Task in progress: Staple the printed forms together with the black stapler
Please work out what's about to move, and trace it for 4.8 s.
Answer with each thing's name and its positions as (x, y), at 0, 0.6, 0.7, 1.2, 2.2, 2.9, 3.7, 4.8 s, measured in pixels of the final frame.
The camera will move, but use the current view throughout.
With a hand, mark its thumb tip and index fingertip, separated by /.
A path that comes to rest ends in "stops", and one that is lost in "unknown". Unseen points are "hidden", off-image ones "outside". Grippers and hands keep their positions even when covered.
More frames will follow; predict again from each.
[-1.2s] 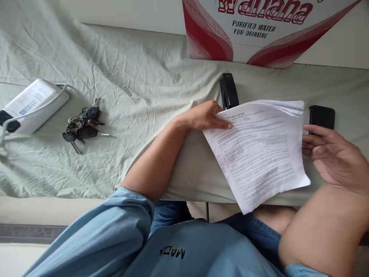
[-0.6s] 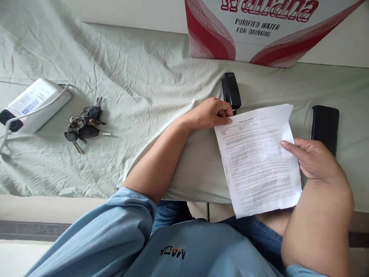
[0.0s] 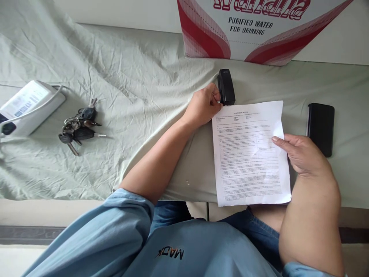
stack of printed forms: (251, 154) (251, 150) (251, 149) (252, 163) (260, 129) (255, 124) (253, 120) (293, 75)
left hand: (216, 110)/(216, 101) (219, 96)/(229, 94) (221, 96)/(228, 95) (223, 93)/(226, 86) (231, 82)/(213, 104) (226, 85)/(222, 99) (230, 80)/(227, 96) (223, 83)/(225, 79)
right hand: (265, 140)/(271, 144) (265, 137)/(270, 138) (265, 137)/(270, 138) (275, 152)/(275, 154) (282, 128)/(286, 126) (280, 119)/(284, 119) (286, 113)/(291, 120) unknown

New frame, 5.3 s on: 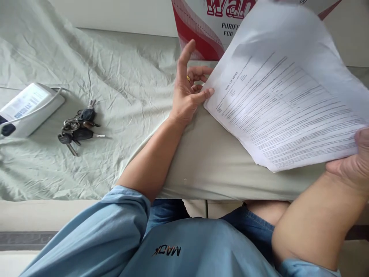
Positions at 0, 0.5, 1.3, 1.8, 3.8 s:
stack of printed forms: (285, 96) (284, 75) (285, 115) (287, 94) (250, 148)
left hand: (215, 91)/(200, 44) (211, 79)/(209, 81) (220, 104)/(214, 95) (223, 98)/(213, 102) (215, 105)/(212, 94)

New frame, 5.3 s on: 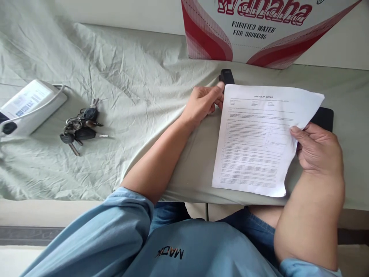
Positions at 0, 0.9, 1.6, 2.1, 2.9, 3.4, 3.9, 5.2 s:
stack of printed forms: (259, 138) (256, 138) (258, 136) (259, 112) (294, 93) (300, 112) (297, 117) (247, 163)
left hand: (229, 83)/(216, 102) (235, 100)/(227, 101) (237, 93)/(228, 102) (224, 78)/(220, 84) (230, 96)/(223, 93) unknown
right hand: (285, 128)/(288, 123) (285, 121)/(294, 122) (294, 118)/(304, 121) (285, 134)/(288, 123) (316, 149)/(332, 132) (298, 156)/(339, 113) (311, 153)/(338, 129) (277, 135)/(274, 130)

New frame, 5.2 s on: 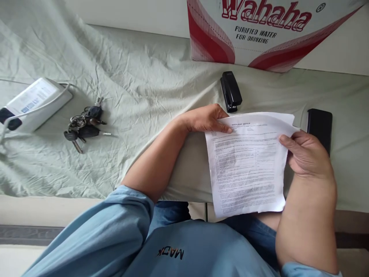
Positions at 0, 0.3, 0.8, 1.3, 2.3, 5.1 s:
stack of printed forms: (248, 163) (253, 157) (251, 157) (250, 156) (251, 157) (248, 151)
left hand: (235, 136)/(225, 133) (233, 115)/(232, 118) (224, 110)/(228, 110) (223, 107)/(241, 90) (228, 109)/(240, 103) (218, 105)/(222, 115)
right hand: (277, 136)/(274, 131) (273, 127)/(277, 126) (265, 131)/(273, 134) (264, 128)/(270, 130) (267, 130)/(272, 133) (278, 127)/(283, 124)

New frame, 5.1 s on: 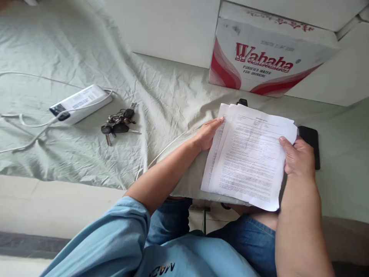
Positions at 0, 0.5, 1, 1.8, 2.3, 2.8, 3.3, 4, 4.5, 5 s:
stack of printed forms: (251, 156) (251, 155) (249, 158) (248, 155) (244, 156) (246, 153) (245, 152) (241, 148) (244, 110) (276, 123)
left hand: (227, 116)/(229, 124) (225, 110)/(229, 126) (222, 109)/(228, 127) (227, 111)/(232, 125) (226, 111)/(229, 123) (226, 111)/(230, 122) (227, 109)/(231, 123) (225, 111)/(225, 121) (206, 98)/(213, 100) (220, 122)/(218, 106)
right hand: (275, 136)/(279, 136) (281, 136)/(284, 137) (279, 138)/(279, 139) (273, 137)/(275, 138) (271, 138)/(272, 139) (281, 136)/(285, 138) (283, 135)/(288, 137) (272, 138)/(278, 131) (261, 149)/(265, 135) (280, 162)/(301, 145)

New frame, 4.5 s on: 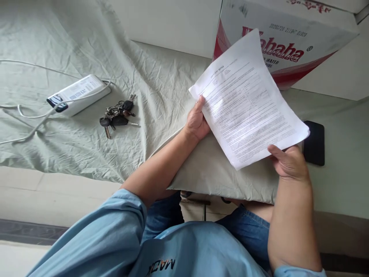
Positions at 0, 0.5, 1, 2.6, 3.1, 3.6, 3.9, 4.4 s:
stack of printed forms: (248, 104) (282, 117) (283, 120) hidden (247, 193) (255, 182) (259, 182) (254, 179)
black stapler: hidden hidden hidden (232, 115) (235, 124) (236, 121) stops
left hand: (207, 90)/(215, 92) (222, 116)/(220, 98) (229, 110)/(221, 119) (239, 124)/(237, 115) (234, 119)/(235, 117) (237, 123)/(241, 116) (241, 126)/(239, 120) (236, 132)/(238, 121)
right hand: (265, 144)/(268, 131) (284, 158)/(306, 140) (281, 160)/(288, 147) unknown

